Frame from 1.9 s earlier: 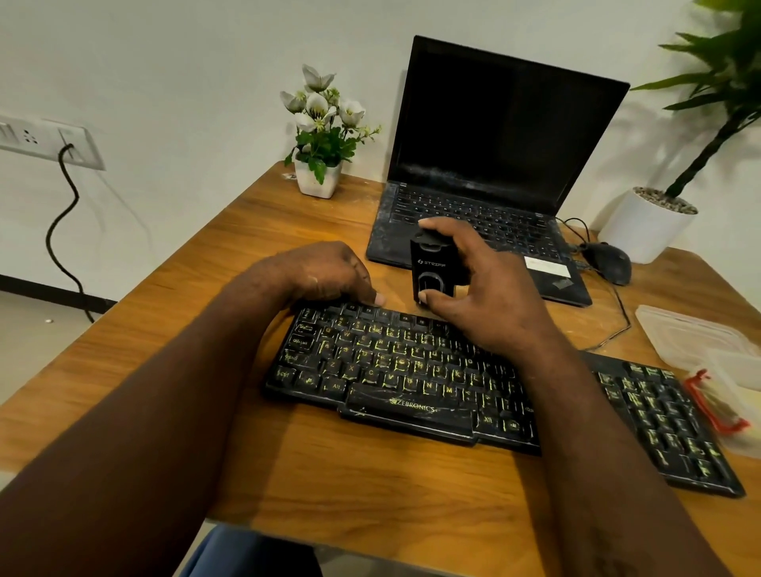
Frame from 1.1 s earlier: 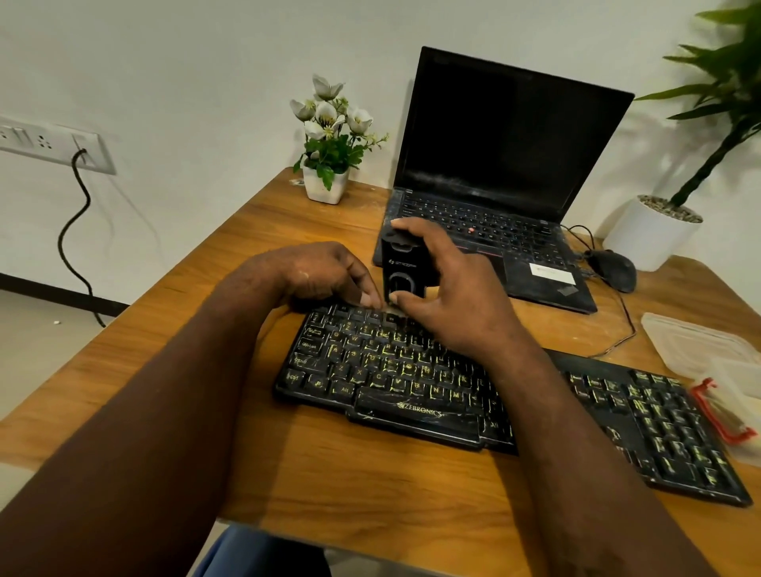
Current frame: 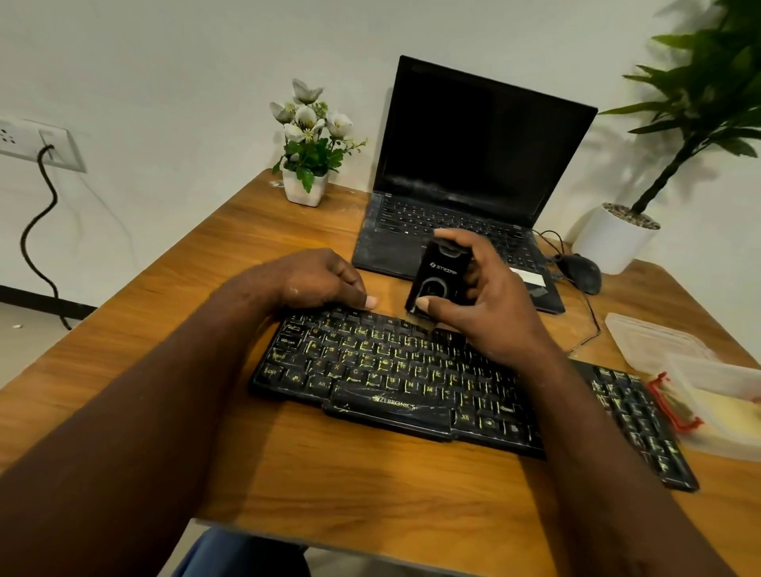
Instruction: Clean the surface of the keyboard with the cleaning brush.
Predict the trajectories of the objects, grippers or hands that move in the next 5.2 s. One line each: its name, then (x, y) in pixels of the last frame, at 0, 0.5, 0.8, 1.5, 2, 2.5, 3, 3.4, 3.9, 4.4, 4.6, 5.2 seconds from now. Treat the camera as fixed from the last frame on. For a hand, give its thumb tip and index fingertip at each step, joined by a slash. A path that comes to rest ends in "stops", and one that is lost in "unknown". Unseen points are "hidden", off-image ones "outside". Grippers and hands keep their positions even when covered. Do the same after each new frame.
black cleaning brush: (439, 280) (439, 283) (445, 289) (452, 288) (466, 288) (456, 289) (479, 289) (478, 298) (486, 290) (479, 288) (480, 293) (490, 293)
left hand: (381, 303)/(365, 314) (383, 309)/(362, 316) (383, 307)/(364, 315) (380, 309)/(362, 316) (381, 308)/(361, 316) (381, 309)/(360, 316) (379, 309)/(361, 316) (379, 309)/(360, 317) (376, 307)/(359, 316) (386, 304)/(367, 317) (422, 310)/(408, 320) (440, 318)/(434, 331)
right hand: (424, 304)/(440, 231) (426, 311)/(439, 235) (435, 316)/(445, 241) (439, 315)/(453, 239) (450, 314)/(471, 238) (442, 320)/(458, 242) (464, 316)/(484, 241) (468, 325)/(482, 248) (467, 314)/(491, 239) (460, 316)/(482, 243) (466, 318)/(489, 244) (475, 320)/(506, 239)

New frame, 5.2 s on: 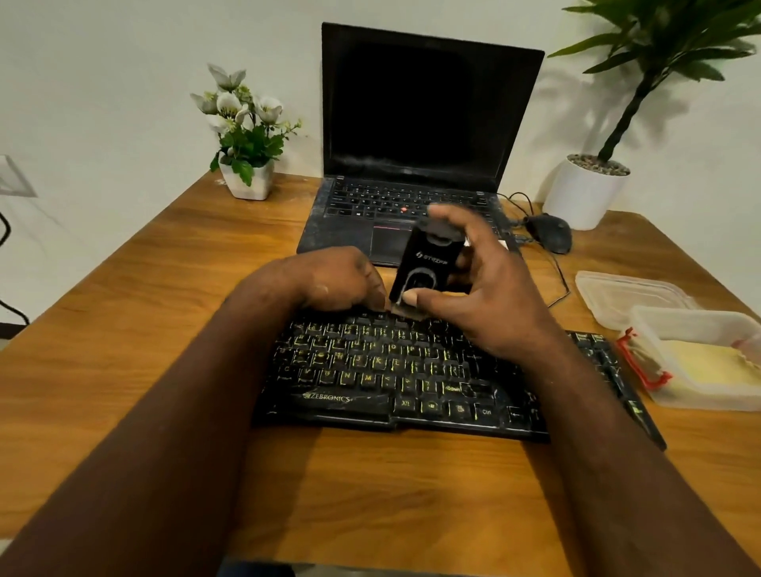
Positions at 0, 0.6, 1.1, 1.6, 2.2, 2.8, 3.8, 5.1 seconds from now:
black cleaning brush: (426, 267) (425, 267) (436, 268) (436, 276) (410, 282) (401, 285) (378, 289) (415, 285)
left hand: (385, 301)/(379, 314) (386, 304)/(382, 314) (387, 304)/(382, 312) (388, 306)/(379, 316) (379, 303)/(373, 311) (370, 299)/(368, 310) (356, 295)/(358, 303) (363, 304)/(370, 309)
right hand: (413, 298)/(436, 206) (410, 298)/(430, 217) (419, 297)/(434, 237) (424, 308)/(434, 253) (403, 312)/(407, 251) (394, 315)/(398, 252) (374, 324)/(375, 260) (413, 322)/(413, 262)

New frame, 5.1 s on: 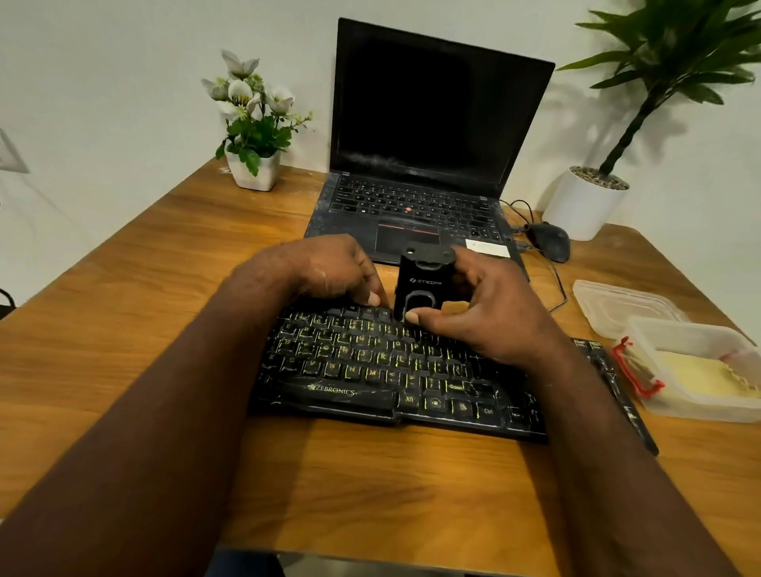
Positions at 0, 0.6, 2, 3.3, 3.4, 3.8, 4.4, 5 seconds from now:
black cleaning brush: (423, 283) (480, 285) (433, 268) (472, 272) (477, 271) (470, 276) (468, 268) (541, 286)
left hand: (367, 300)/(374, 305) (369, 301)/(375, 308) (366, 300)/(375, 306) (427, 306)/(412, 316) (428, 306)/(413, 315) (426, 306)/(413, 317) (426, 305)/(413, 317) (457, 309)/(447, 314)
right hand: (419, 319)/(421, 260) (470, 317)/(470, 264) (421, 297)/(431, 241) (456, 301)/(469, 247) (460, 300)/(474, 243) (456, 306)/(468, 248) (451, 296)/(469, 239) (518, 310)/(537, 253)

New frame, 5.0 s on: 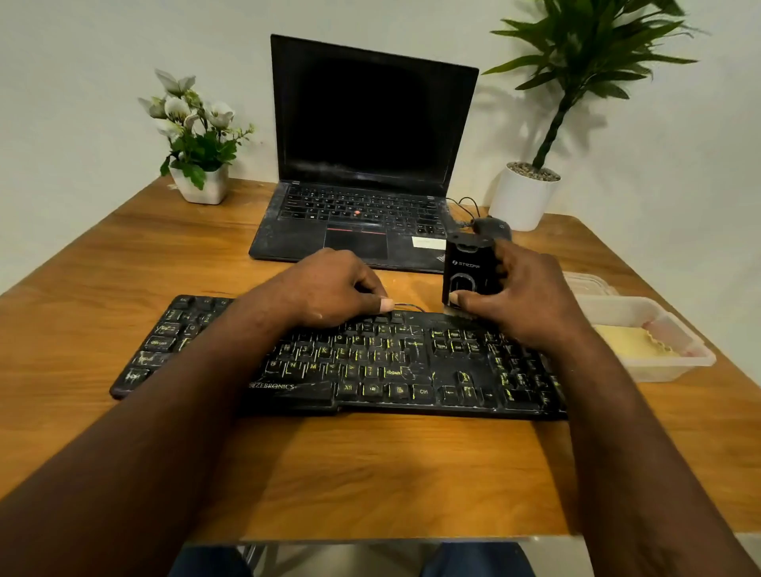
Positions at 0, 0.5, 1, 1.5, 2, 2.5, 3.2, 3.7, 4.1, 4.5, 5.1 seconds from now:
black cleaning brush: (468, 272) (511, 261) (512, 288) (528, 280) (537, 288) (520, 297) (504, 286) (499, 296) (513, 288) (511, 290) (522, 290)
left hand: (395, 300)/(388, 306) (445, 310)/(436, 316) (440, 318)/(427, 323) (453, 318)/(450, 318) (463, 323)/(446, 326) (438, 331)/(425, 336) stops
right hand: (450, 296)/(464, 242) (485, 285)/(513, 228) (497, 316)/(515, 250) (508, 308)/(531, 244) (518, 316)/(535, 255) (492, 317)/(531, 263) (484, 307)/(505, 274) (480, 319)/(502, 278) (490, 308)/(517, 271) (490, 318)/(509, 280) (498, 314)/(521, 279)

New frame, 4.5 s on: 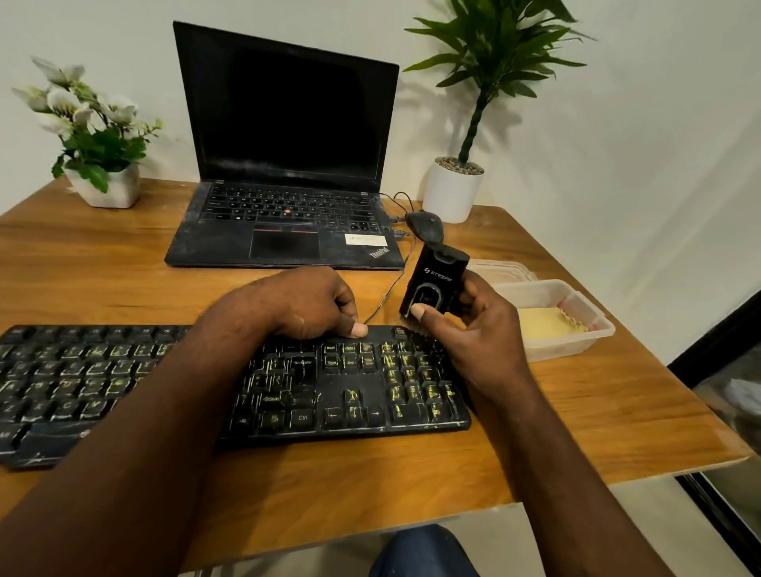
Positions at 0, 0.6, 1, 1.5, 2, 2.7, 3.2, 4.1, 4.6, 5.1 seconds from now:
black cleaning brush: (434, 283) (445, 283) (448, 286) (460, 305) (461, 298) (456, 299) (418, 301) (416, 293) (426, 295) (434, 293)
left hand: (370, 331)/(353, 335) (370, 331)/(352, 334) (369, 330)/(352, 334) (369, 329)/(354, 334) (395, 325)/(375, 295) (394, 449)/(394, 285) (336, 445)/(334, 277) (351, 437)/(340, 281) stops
right hand: (416, 312)/(432, 274) (423, 307)/(444, 272) (429, 306)/(450, 272) (438, 332)/(461, 295) (436, 319)/(461, 284) (437, 319)/(452, 289) (410, 326)/(421, 277) (411, 326)/(410, 268) (421, 333)/(417, 276) (435, 328)/(423, 272)

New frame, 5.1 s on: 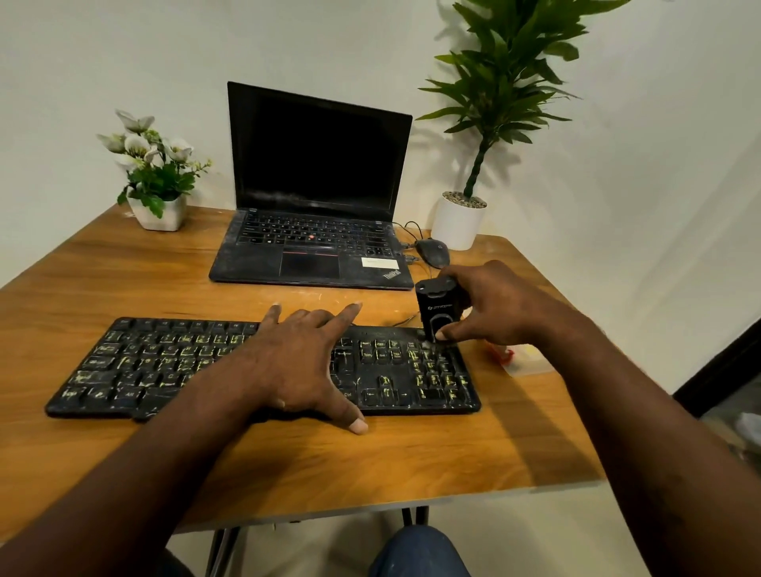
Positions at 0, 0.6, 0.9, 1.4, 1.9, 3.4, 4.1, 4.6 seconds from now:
black cleaning brush: (439, 308) (427, 311) (424, 305) (415, 298) (425, 304) (436, 326) (454, 314) (437, 324)
right hand: (439, 338)/(430, 290) (429, 343)/(423, 299) (420, 337)/(417, 292) (415, 326)/(411, 278) (421, 335)/(416, 285) (435, 356)/(431, 311) (447, 345)/(450, 301) (434, 351)/(432, 307)

